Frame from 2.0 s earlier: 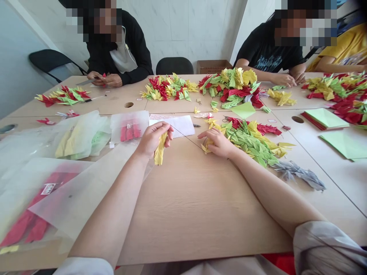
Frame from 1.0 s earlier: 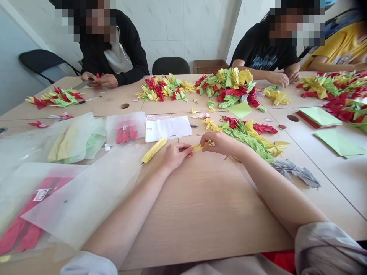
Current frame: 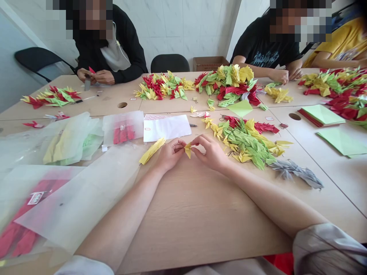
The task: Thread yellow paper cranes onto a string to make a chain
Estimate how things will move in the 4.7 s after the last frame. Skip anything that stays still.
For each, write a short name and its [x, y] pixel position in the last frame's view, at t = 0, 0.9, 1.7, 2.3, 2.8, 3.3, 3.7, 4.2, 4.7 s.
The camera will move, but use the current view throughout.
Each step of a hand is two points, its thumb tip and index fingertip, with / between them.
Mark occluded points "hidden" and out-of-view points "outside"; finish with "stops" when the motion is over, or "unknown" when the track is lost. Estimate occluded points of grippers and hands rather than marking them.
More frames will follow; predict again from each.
chain of yellow paper cranes on a string: [152, 151] [152, 151] [152, 151] [153, 153] [155, 152] [155, 151] [155, 151] [154, 152] [164, 155]
left hand: [188, 149]/[187, 147] [192, 151]/[190, 150] [190, 148]/[189, 148] [192, 151]/[192, 152] [192, 152]/[194, 156] [193, 153]/[193, 158] [194, 151]/[193, 157] [187, 144]/[188, 154] [189, 150]/[190, 148]
right hand: [195, 148]/[192, 146] [194, 150]/[192, 150] [201, 140]/[199, 144] [193, 146]/[195, 145] [190, 149]/[195, 152] [190, 148]/[192, 150] [191, 146]/[195, 152] [192, 145]/[196, 149] [193, 146]/[196, 148]

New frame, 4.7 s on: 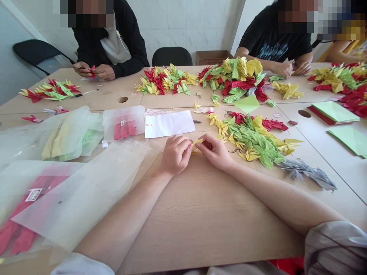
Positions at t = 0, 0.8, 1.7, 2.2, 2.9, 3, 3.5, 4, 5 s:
chain of yellow paper cranes on a string: [167, 152] [185, 158] [184, 166] [187, 164] stops
yellow paper crane: [197, 145] [206, 129] [195, 142] [197, 140] [204, 137] [204, 136] [203, 138] [202, 139] [199, 144]
left hand: [193, 147]/[194, 145] [194, 151]/[197, 154] [198, 146]/[198, 148] [200, 148]/[199, 150] [201, 154]/[196, 157] [202, 155]/[194, 158] [203, 158]/[197, 158] stops
right hand: [198, 143]/[200, 145] [208, 128]/[214, 132] [197, 137]/[205, 144] [200, 136]/[205, 137] [206, 135]/[210, 135] [206, 134]/[210, 135] [203, 133]/[209, 135] [203, 134]/[210, 137] [200, 138]/[205, 139]

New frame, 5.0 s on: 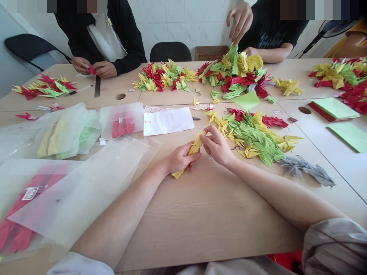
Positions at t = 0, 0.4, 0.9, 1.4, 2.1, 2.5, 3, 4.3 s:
chain of yellow paper cranes on a string: [185, 162] [184, 162] [184, 161] [183, 159] [174, 162] [175, 163] [175, 163] [160, 151]
left hand: [203, 154]/[198, 154] [201, 151]/[197, 156] [200, 149]/[195, 155] [202, 153]/[196, 152] [188, 137]/[188, 150] [192, 140]/[190, 155] [191, 140]/[190, 155] [199, 148]/[198, 137]
right hand: [199, 135]/[204, 136] [199, 137]/[205, 139] [198, 137]/[204, 139] [197, 136]/[202, 139] [194, 146]/[193, 146] [199, 136]/[200, 139] [204, 131]/[205, 135] [213, 143]/[211, 138]

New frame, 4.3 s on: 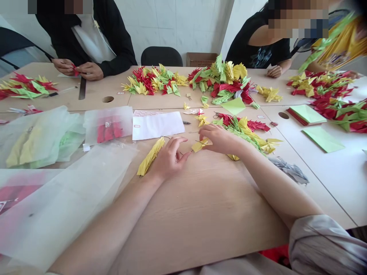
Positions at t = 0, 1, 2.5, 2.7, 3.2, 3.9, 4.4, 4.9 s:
yellow paper crane: [198, 145] [183, 142] [187, 147] [187, 149] [189, 149] [187, 148] [186, 147] [185, 145]
left hand: [189, 153]/[187, 141] [185, 147]/[183, 145] [187, 147]/[186, 152] [186, 147]/[186, 154] [187, 149]/[189, 152] [186, 146]/[186, 153] [184, 146]/[185, 148] [183, 145]/[185, 146]
right hand: [202, 147]/[200, 142] [188, 143]/[190, 135] [192, 148]/[189, 148] [194, 144]/[192, 145] [196, 149]/[192, 145] [195, 145]/[194, 148] [205, 139]/[201, 143] [205, 144]/[200, 145]

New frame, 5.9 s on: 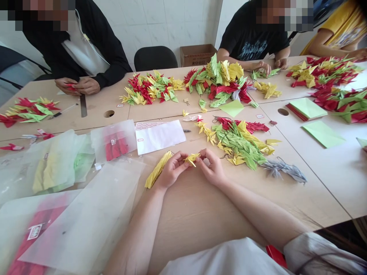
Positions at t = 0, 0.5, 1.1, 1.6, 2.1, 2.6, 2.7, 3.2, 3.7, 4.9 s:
left hand: [191, 162]/[191, 159] [190, 162]/[189, 156] [189, 164]/[188, 154] [191, 163]/[188, 154] [189, 159]/[187, 152] [184, 154]/[183, 155] [181, 153]/[179, 154] [185, 156]/[183, 157] [189, 171]/[193, 149] [190, 161]/[189, 157]
right hand: [197, 159]/[199, 162] [195, 163]/[194, 164] [193, 164]/[191, 162] [194, 166]/[190, 166] [195, 161]/[193, 153] [196, 160]/[195, 154] [197, 160]/[196, 154] [193, 164]/[194, 161] [195, 159]/[198, 156] [213, 149]/[211, 146]

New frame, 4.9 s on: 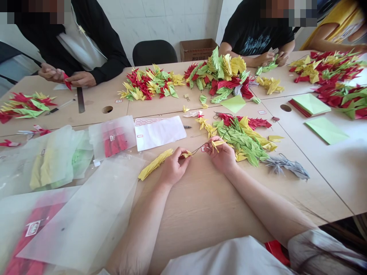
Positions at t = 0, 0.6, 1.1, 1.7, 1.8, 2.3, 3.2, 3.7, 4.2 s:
yellow paper crane: [186, 154] [187, 156] [195, 152] [193, 154] [193, 155] [194, 157] [193, 158] [195, 158] [193, 153]
yellow paper crane: [217, 144] [207, 154] [204, 160] [199, 167] stops
left hand: [191, 158]/[190, 154] [186, 156]/[187, 148] [191, 159]/[193, 156] [190, 157]/[189, 163] [191, 157]/[190, 163] [192, 159]/[192, 162] [189, 157]/[191, 156] [191, 158]/[192, 158] [190, 156]/[189, 157]
right hand: [214, 145]/[212, 142] [201, 155]/[198, 151] [196, 156]/[199, 154] [194, 157]/[197, 161] [194, 156]/[196, 160] [194, 155]/[194, 159] [193, 156]/[193, 159] [195, 156]/[196, 159] [197, 151]/[194, 152]

